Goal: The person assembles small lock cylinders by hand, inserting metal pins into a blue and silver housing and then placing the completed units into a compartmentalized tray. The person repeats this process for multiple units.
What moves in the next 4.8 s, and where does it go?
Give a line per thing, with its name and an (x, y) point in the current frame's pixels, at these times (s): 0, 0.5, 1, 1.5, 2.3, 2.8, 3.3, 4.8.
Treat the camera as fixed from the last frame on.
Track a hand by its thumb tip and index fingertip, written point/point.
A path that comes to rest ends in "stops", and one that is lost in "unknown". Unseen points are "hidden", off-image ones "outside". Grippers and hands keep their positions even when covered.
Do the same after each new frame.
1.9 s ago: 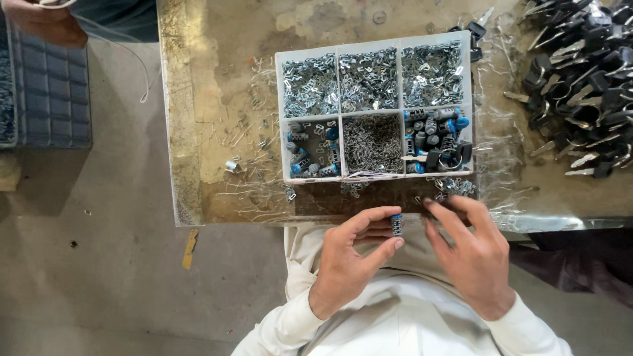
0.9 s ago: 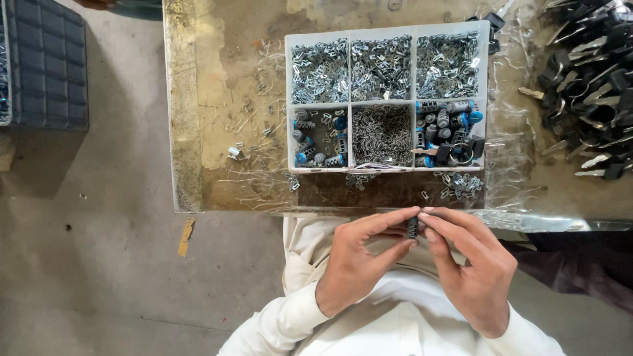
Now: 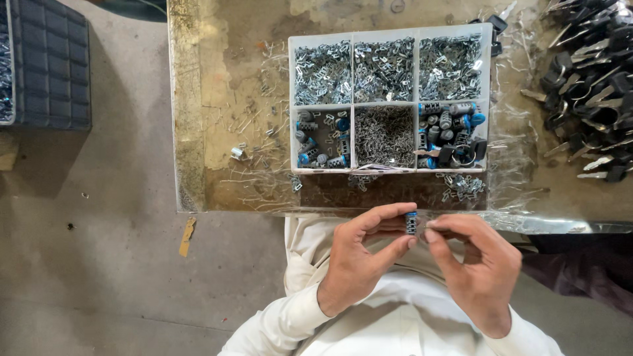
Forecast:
blue and silver lock cylinder: (411, 222) (407, 226) (333, 217) (310, 213) (378, 223) (357, 217) (357, 216) (295, 212)
left hand: (410, 242)/(411, 206) (405, 246)/(405, 208) (338, 233)/(329, 202) (317, 226)/(307, 198) (382, 243)/(378, 204) (362, 234)/(356, 201) (361, 233)/(356, 201) (302, 226)/(290, 199)
right hand: (430, 231)/(435, 217) (419, 232)/(420, 217) (355, 228)/(343, 200) (332, 215)/(329, 203) (390, 233)/(391, 220) (383, 216)/(376, 194) (381, 217)/(375, 194) (328, 224)/(308, 195)

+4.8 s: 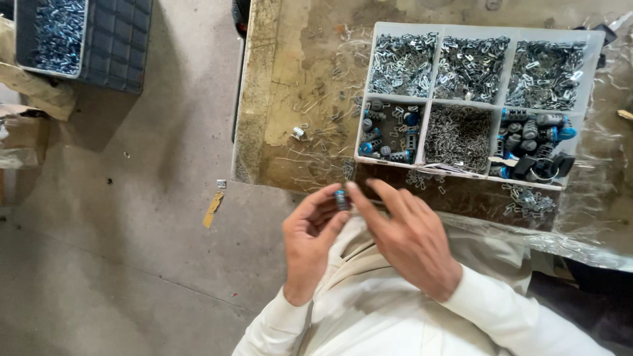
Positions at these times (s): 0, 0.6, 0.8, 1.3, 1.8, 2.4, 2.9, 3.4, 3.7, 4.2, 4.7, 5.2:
blue and silver lock cylinder: (341, 200) (357, 205) (360, 205) (396, 217) (410, 219) (373, 207) (401, 215) (424, 226) (432, 228) (434, 242) (434, 242) (447, 245)
black-headed keys on a ring: (539, 168) (539, 168) (539, 168) (539, 168) (539, 168) (539, 168) (539, 168) (539, 168) (539, 168) (539, 168) (496, 244) (471, 246)
left hand: (347, 215)/(338, 186) (361, 220)/(354, 190) (364, 220)/(357, 191) (398, 235)/(396, 202) (413, 238)/(412, 201) (377, 224)/(370, 191) (404, 234)/(399, 200) (426, 246)/(425, 206) (427, 245)/(433, 208) (431, 255)/(434, 232) (430, 252)/(433, 232) (443, 254)/(450, 233)
right hand: (373, 217)/(360, 184) (390, 204)/(387, 176) (386, 206)/(387, 180) (410, 226)/(411, 212) (422, 231)/(423, 218) (398, 210)/(391, 181) (418, 226)/(422, 211) (436, 237)/(439, 223) (449, 237)/(448, 213) (509, 195)/(532, 170) (502, 237)/(496, 223) (468, 243)/(466, 229)

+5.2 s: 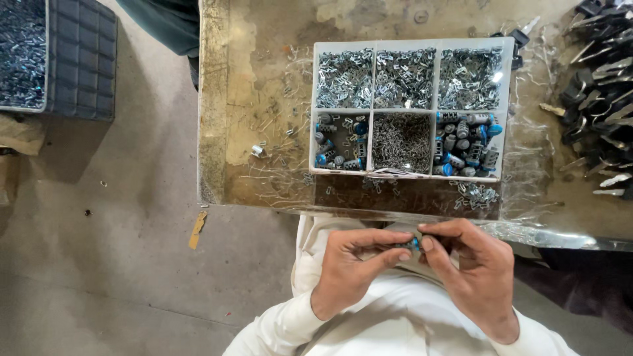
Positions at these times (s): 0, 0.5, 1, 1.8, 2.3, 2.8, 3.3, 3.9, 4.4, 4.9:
blue and silver lock cylinder: hidden hidden hidden (394, 166) (416, 141) (416, 145) (415, 147) stops
left hand: (404, 254)/(409, 232) (336, 170)/(333, 150) (354, 145)/(348, 148) (400, 187)/(393, 147) (413, 161)/(416, 124) (415, 163)/(417, 126) (413, 164)/(416, 130) (415, 168)/(417, 133) stops
right hand: (429, 240)/(426, 228) (457, 212)/(464, 166) (427, 222)/(421, 193) (436, 164)/(443, 132) (430, 158)/(434, 142) (429, 163)/(429, 148) (432, 165)/(429, 148) (428, 167)/(429, 153) (430, 163)/(431, 149) (434, 163)/(436, 151)

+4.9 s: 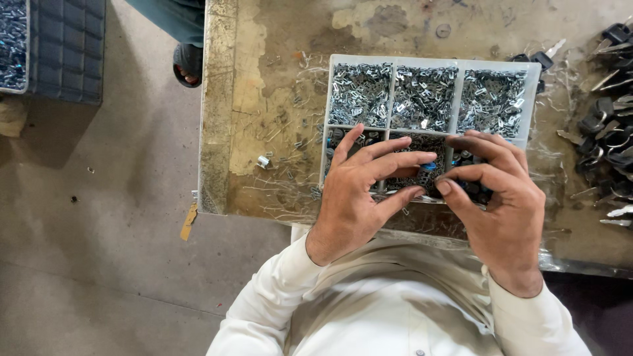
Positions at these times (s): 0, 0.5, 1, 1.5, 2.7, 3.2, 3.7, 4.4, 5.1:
right hand: (441, 184)/(444, 172) (438, 183)/(442, 171) (442, 183)/(446, 174) (432, 181)/(438, 166) (434, 176)/(442, 168) (437, 175)/(445, 161) (437, 180)/(441, 176) (437, 182)/(443, 174) (464, 182)/(468, 175)

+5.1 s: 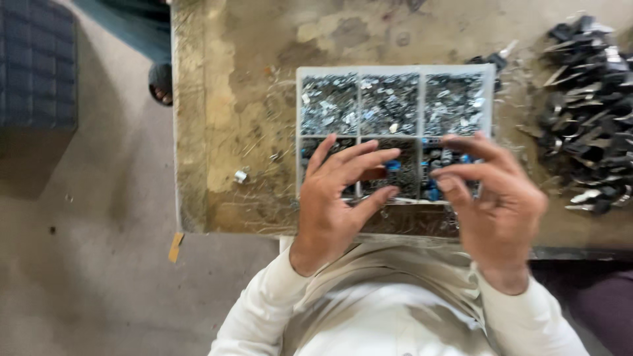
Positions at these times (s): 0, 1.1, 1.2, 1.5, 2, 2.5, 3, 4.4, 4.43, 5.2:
blue and silver lock cylinder: (393, 173) (417, 255) (415, 257) (410, 258) (374, 241) (382, 240) (408, 251) (416, 249) (416, 248) (420, 252)
black-headed keys on a ring: (497, 61) (518, 175) (488, 186) (472, 189) stops
left hand: (397, 191)/(394, 154) (420, 278)/(416, 238) (418, 282)/(414, 242) (413, 280)/(409, 241) (377, 261)/(371, 226) (386, 260)/(381, 224) (406, 271)/(408, 233) (415, 269)/(415, 235) (415, 268)/(415, 235) (419, 271)/(422, 234)
right hand: (441, 178)/(444, 171) (527, 179)/(520, 163) (481, 192)/(482, 172) (467, 187)/(472, 174) (402, 244)/(402, 223) (406, 253)/(411, 241) (422, 257)/(427, 244) (444, 243)/(452, 233) (445, 244)/(452, 234) (430, 258)/(434, 245)

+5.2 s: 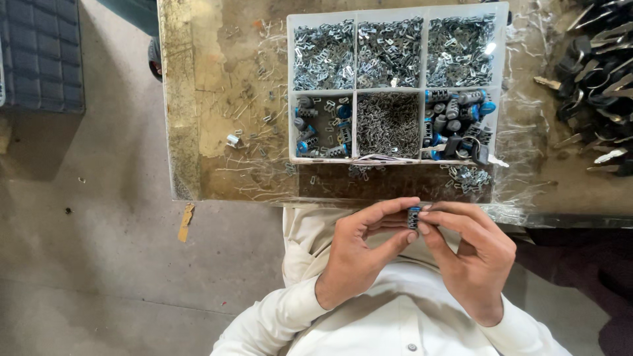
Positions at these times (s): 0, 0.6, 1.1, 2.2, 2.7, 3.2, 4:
blue and silver lock cylinder: (413, 218) (388, 210) (367, 205) (380, 212) (300, 203) (376, 207) (396, 214)
left hand: (413, 237)/(415, 200) (390, 230)/(388, 194) (370, 223)/(366, 190) (379, 232)/(376, 195) (304, 218)/(295, 188) (378, 228)/(374, 191) (396, 234)/(396, 198)
right hand: (425, 225)/(429, 211) (413, 210)/(408, 187) (397, 209)/(393, 190) (402, 220)/(394, 202) (333, 208)/(321, 186) (397, 214)/(397, 198) (424, 227)/(420, 208)

